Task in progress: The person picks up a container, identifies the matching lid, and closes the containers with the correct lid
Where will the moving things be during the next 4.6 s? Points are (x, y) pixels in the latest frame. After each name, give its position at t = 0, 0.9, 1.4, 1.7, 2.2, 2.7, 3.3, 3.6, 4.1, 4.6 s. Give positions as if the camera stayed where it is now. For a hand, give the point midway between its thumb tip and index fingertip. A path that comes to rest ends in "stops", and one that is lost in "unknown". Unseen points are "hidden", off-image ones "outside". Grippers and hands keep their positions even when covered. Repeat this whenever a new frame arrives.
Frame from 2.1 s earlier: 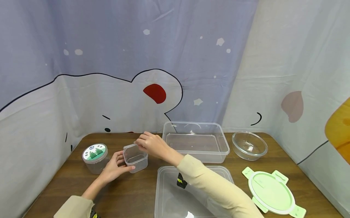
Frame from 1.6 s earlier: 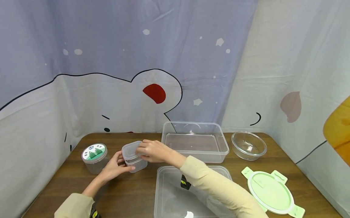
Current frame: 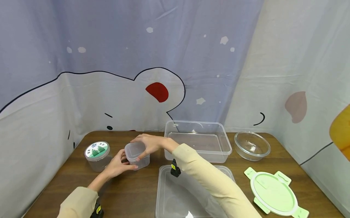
left hand: (134, 156) (134, 155) (134, 155) (134, 156) (134, 156) (133, 156) (131, 155) (129, 155) (123, 160) (132, 161)
right hand: (134, 151) (134, 151) (135, 152) (135, 152) (134, 153) (134, 153) (132, 153) (133, 154) (145, 148) (164, 141)

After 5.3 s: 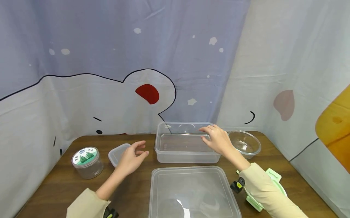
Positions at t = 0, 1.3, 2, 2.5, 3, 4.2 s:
large rectangular clear plastic container: (188, 144) (188, 149) (187, 153) stops
large rectangular clear plastic lid: (192, 197) (192, 197) (192, 197) (192, 197) (192, 204) (195, 198)
left hand: (147, 146) (156, 150) (151, 156) (144, 180) (147, 186) (149, 180)
right hand: (199, 133) (220, 141) (222, 146) (228, 173) (226, 183) (232, 184)

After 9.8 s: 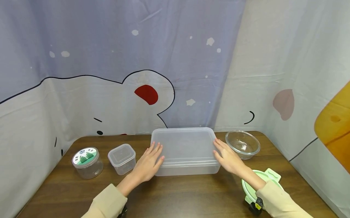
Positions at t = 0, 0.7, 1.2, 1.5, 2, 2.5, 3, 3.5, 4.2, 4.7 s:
large rectangular clear plastic lid: (185, 146) (185, 148) (184, 153) stops
left hand: (163, 151) (162, 155) (160, 159) (160, 147) (163, 137) (163, 137) (163, 138) (163, 138) (166, 148) (170, 157)
right hand: (213, 146) (213, 149) (213, 153) (211, 147) (201, 135) (200, 135) (199, 136) (200, 136) (206, 136) (214, 142)

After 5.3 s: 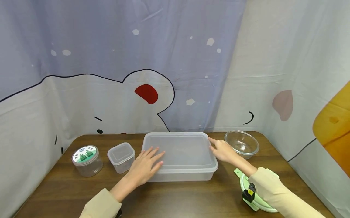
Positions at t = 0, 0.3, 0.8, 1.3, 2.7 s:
large rectangular clear plastic container: (178, 163) (175, 162) (170, 160) stops
large rectangular clear plastic lid: (177, 151) (175, 150) (170, 148) stops
left hand: (164, 156) (161, 155) (156, 151) (174, 145) (222, 132)
right hand: (208, 140) (206, 140) (203, 139) (204, 138) (243, 126)

